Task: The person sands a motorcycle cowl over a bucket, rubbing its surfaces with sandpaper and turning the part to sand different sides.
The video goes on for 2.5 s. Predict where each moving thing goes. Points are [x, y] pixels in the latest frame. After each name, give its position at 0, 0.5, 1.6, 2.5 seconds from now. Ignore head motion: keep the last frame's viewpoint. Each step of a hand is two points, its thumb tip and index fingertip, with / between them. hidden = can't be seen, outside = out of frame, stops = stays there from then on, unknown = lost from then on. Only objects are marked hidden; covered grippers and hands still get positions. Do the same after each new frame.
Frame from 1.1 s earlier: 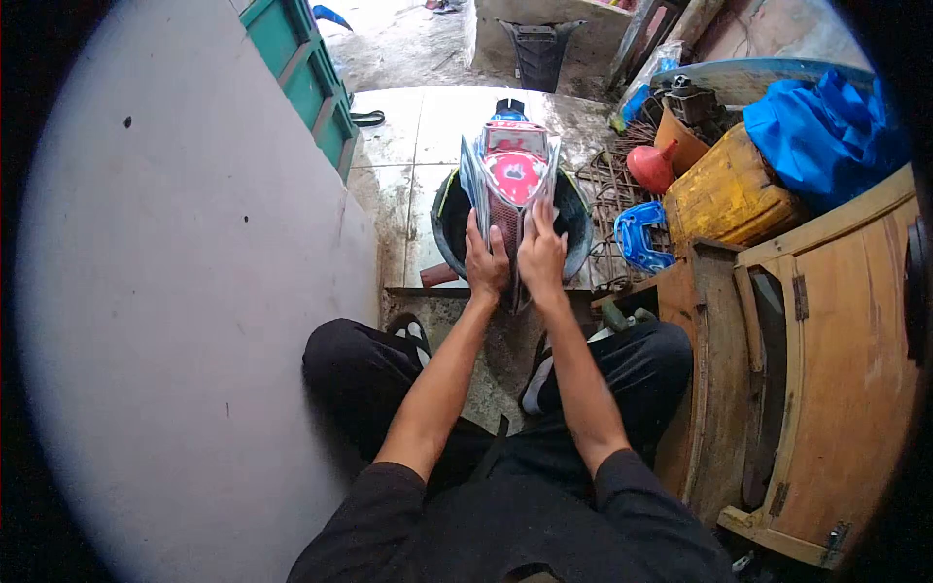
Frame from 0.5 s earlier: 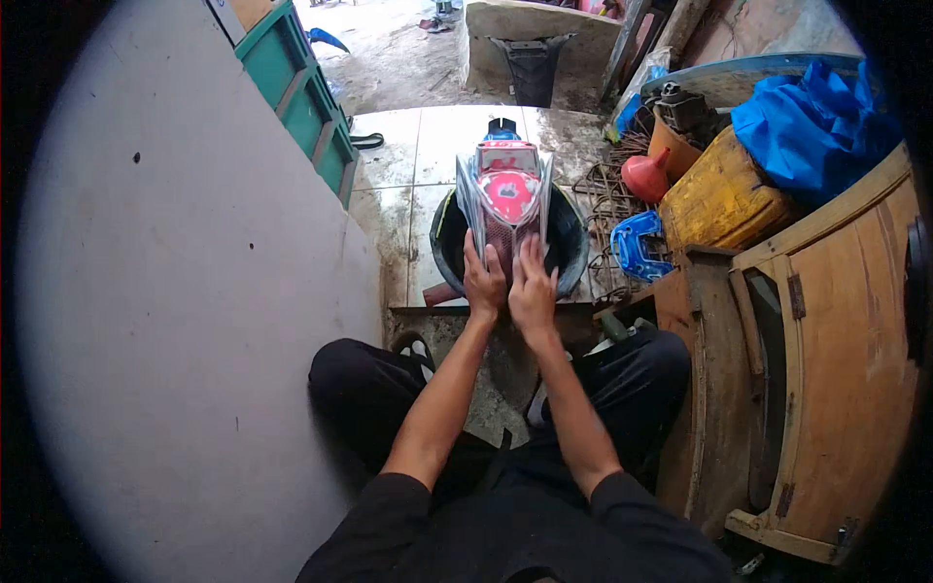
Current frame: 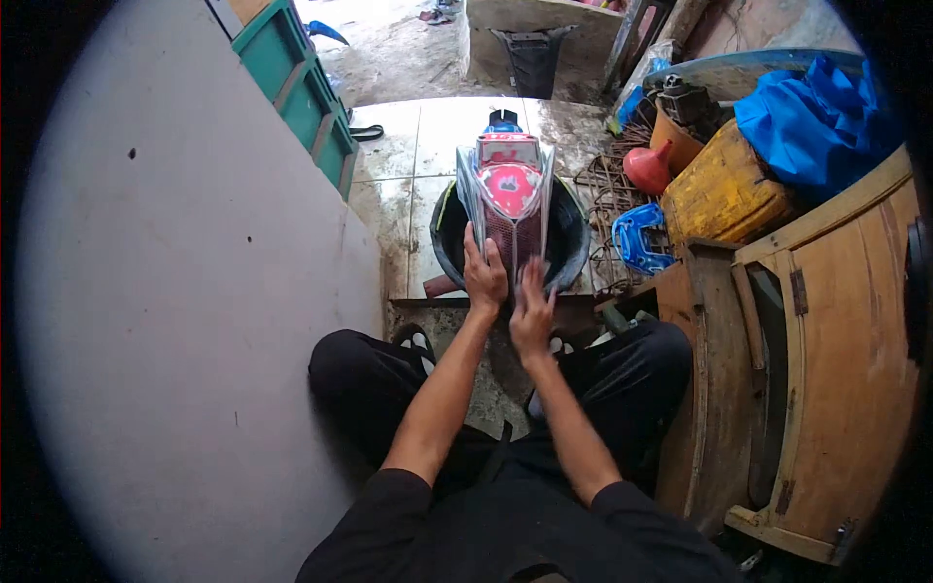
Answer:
small piece of sandpaper: [532, 274] [528, 281] [544, 217] [542, 204]
right hand: [519, 289]/[528, 261] [512, 299]/[523, 272] [535, 218]/[538, 198] [532, 205]/[540, 186]

